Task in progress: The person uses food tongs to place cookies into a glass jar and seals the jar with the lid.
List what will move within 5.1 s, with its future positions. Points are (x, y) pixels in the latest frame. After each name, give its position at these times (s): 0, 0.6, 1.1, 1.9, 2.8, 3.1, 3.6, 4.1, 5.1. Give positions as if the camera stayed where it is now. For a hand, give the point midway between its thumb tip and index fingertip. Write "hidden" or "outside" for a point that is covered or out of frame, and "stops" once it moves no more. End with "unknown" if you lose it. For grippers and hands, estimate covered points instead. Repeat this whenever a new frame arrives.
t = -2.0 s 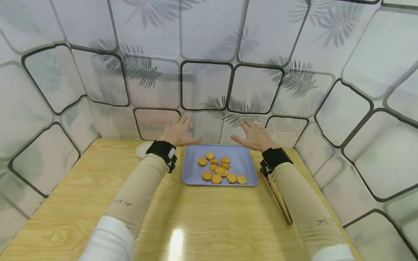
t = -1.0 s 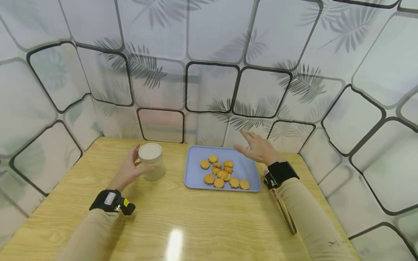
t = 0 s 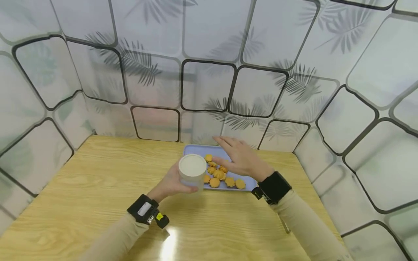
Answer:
clear glass jar: (193, 181) (208, 207) (208, 208) (208, 209) (208, 206) (207, 208) (207, 209) (210, 209) (208, 205)
round white jar lid: (193, 165) (210, 194) (210, 194) (208, 198) (209, 193) (208, 195) (207, 197) (210, 196) (240, 207)
left hand: (195, 173) (215, 196) unknown
right hand: (213, 148) (193, 192) (198, 193) (196, 200) (203, 191) (199, 197) (197, 205) (212, 203) (234, 207)

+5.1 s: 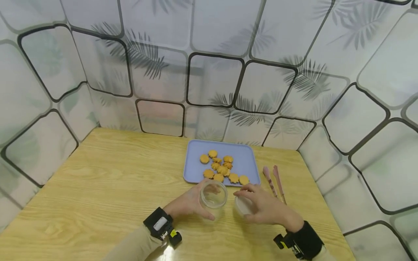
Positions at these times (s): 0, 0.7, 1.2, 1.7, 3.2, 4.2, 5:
pink food tongs: (278, 190) (278, 190) (278, 190) (281, 196) (261, 193) (259, 191) (248, 194)
golden scalloped cookie: (244, 180) (244, 180) (244, 180) (244, 180) (245, 178) (239, 173) (217, 187)
right hand: (239, 204) (237, 208) (259, 188) (277, 196) (264, 195) (259, 196) (243, 210)

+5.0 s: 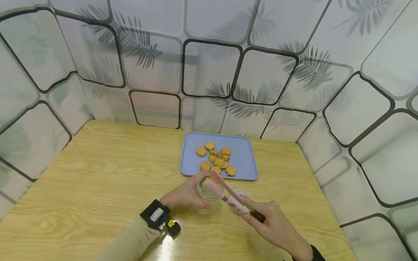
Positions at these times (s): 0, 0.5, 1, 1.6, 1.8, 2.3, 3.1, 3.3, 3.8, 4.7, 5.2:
pink food tongs: (236, 199) (235, 199) (250, 184) (245, 185) (245, 184) (247, 185) (237, 198) (233, 200) (233, 200) (230, 166) (229, 163)
golden scalloped cookie: (212, 182) (210, 189) (209, 195) (208, 194) (208, 194) (208, 194) hidden hidden hidden hidden hidden
golden scalloped cookie: (231, 170) (231, 170) (231, 170) (231, 170) (231, 169) (232, 168) (211, 176) (207, 182) (207, 182) hidden hidden
right hand: (239, 205) (239, 205) (253, 190) (246, 188) (248, 189) (251, 190) (241, 204) (239, 207) (238, 207) (233, 169) (232, 170)

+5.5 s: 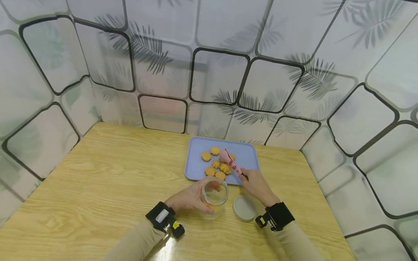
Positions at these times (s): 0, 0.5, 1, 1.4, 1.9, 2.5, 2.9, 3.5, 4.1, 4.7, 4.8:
pink food tongs: (238, 170) (240, 172) (241, 199) (238, 205) (237, 206) (230, 180) (226, 182) (226, 182) (239, 184) (236, 203) (235, 202)
golden scalloped cookie: (223, 157) (223, 156) (215, 183) (213, 190) hidden hidden hidden hidden hidden hidden hidden
golden scalloped cookie: (210, 172) (210, 172) (210, 172) (210, 172) (210, 172) (210, 172) (210, 172) (210, 171) (217, 169) (211, 189) (211, 189)
right hand: (241, 177) (242, 179) (246, 207) (244, 212) (243, 213) (231, 189) (227, 188) (228, 186) (244, 192) (241, 209) (241, 210)

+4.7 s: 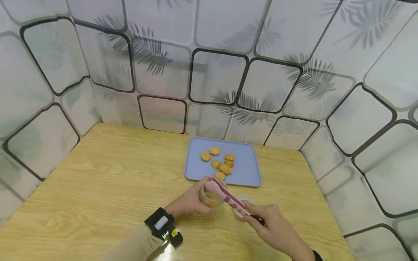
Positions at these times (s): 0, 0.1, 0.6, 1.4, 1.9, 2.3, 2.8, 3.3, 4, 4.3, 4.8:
pink food tongs: (235, 202) (234, 202) (240, 190) (238, 179) (238, 181) (239, 182) (240, 183) (245, 191) (238, 207) (239, 205) (242, 185)
golden scalloped cookie: (225, 168) (225, 168) (225, 168) (225, 168) (225, 168) (227, 167) (226, 166) (225, 168) (214, 185) hidden hidden
right hand: (240, 209) (239, 209) (245, 197) (242, 183) (243, 185) (243, 187) (245, 188) (252, 199) (247, 215) (247, 214) (247, 191)

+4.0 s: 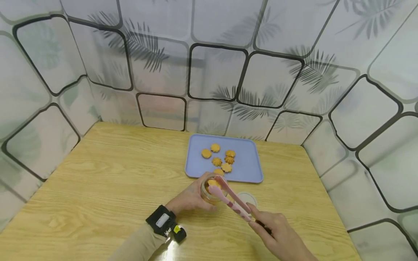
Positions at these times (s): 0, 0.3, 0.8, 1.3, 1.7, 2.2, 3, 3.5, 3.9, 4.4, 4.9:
pink food tongs: (239, 204) (239, 203) (243, 183) (240, 180) (241, 178) (243, 181) (234, 200) (244, 183) (236, 181) (231, 184) (239, 183)
golden scalloped cookie: (226, 167) (226, 167) (226, 167) (226, 167) (230, 165) (229, 164) (210, 184) hidden hidden hidden hidden
golden scalloped cookie: (218, 172) (218, 172) (218, 172) (218, 172) (218, 172) (218, 172) (218, 172) (218, 172) (218, 172) (216, 172) (220, 163)
right hand: (248, 213) (247, 211) (248, 188) (242, 185) (245, 189) (247, 188) (240, 208) (250, 194) (240, 187) (235, 188) (243, 188)

